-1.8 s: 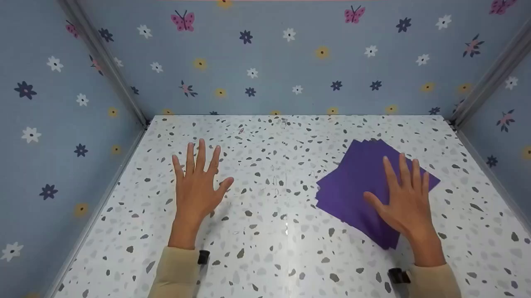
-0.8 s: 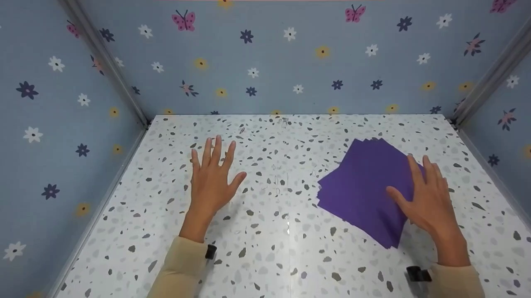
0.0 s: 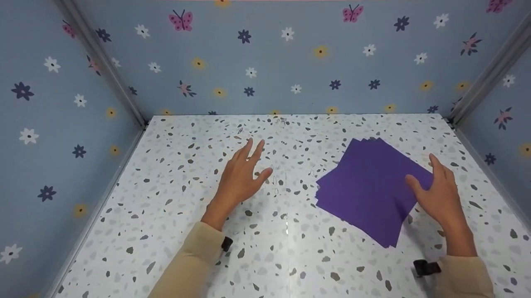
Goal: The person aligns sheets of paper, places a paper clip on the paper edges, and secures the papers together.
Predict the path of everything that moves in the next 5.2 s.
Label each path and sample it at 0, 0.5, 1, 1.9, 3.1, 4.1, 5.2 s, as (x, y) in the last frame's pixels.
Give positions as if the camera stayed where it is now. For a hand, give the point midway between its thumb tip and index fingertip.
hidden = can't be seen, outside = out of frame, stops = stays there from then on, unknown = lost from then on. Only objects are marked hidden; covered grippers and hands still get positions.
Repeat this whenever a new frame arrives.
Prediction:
left hand: (261, 151) (277, 160) (293, 167) (314, 175) (323, 182) (326, 189) (327, 190)
right hand: (413, 160) (418, 161) (421, 164) (426, 167) (420, 172) (410, 171) (394, 173)

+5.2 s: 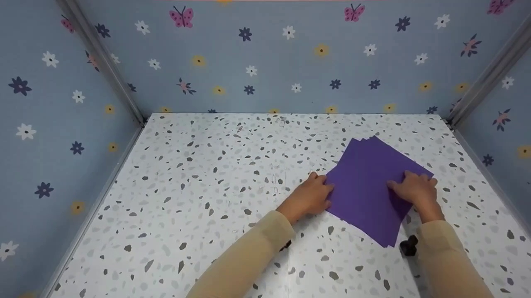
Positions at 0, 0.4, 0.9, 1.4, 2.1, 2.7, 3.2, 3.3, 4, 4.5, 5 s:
stack of purple paper sheets: (373, 186) (373, 186) (365, 185) (359, 183) (346, 181) (336, 180) (329, 179) (328, 179) (319, 178) (314, 178) (310, 178)
left hand: (326, 189) (325, 190) (319, 191) (312, 190) (300, 191) (291, 195) (286, 196) (285, 196) (278, 198) (274, 198) (270, 200)
right hand: (393, 173) (392, 172) (384, 170) (376, 169) (362, 166) (351, 164) (344, 162) (343, 162) (334, 160) (328, 159) (322, 158)

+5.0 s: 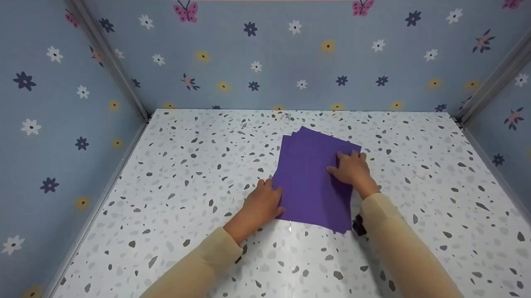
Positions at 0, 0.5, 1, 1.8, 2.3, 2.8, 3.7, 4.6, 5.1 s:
stack of purple paper sheets: (314, 176) (310, 175) (306, 175) (301, 176) stops
left hand: (275, 198) (272, 199) (271, 202) (268, 202) (265, 200) (261, 177) (255, 159) (246, 152) (245, 152)
right hand: (328, 156) (322, 154) (316, 153) (312, 152) (312, 153) (332, 149) (346, 156) (352, 158) (352, 158)

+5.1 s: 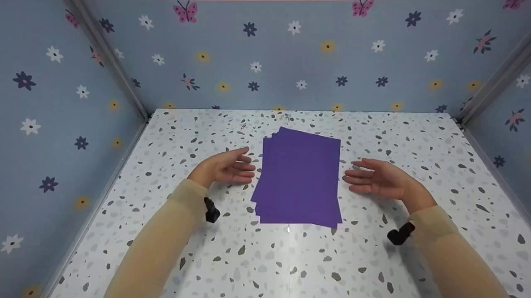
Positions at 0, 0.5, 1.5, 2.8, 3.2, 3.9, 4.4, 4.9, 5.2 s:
left hand: (244, 152) (247, 152) (253, 153) (257, 155) stops
right hand: (351, 159) (350, 160) (345, 159) (340, 157) unknown

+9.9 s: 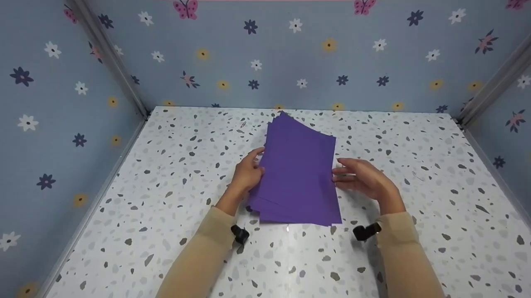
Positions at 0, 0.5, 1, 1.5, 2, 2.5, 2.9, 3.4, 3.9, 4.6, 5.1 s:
stack of purple paper sheets: (297, 171) (298, 169) (298, 167) (297, 164) (298, 160) (300, 158) (300, 154) (301, 150) (303, 144) (305, 137) (305, 133)
left hand: (257, 154) (258, 153) (258, 152) (258, 149) (257, 146) (256, 144) (257, 142) (257, 139) (257, 135) (258, 133) (256, 131)
right hand: (333, 158) (335, 157) (334, 156) (335, 155) (332, 152) (334, 147) (334, 143) (334, 140) (335, 136) (339, 131) (339, 129)

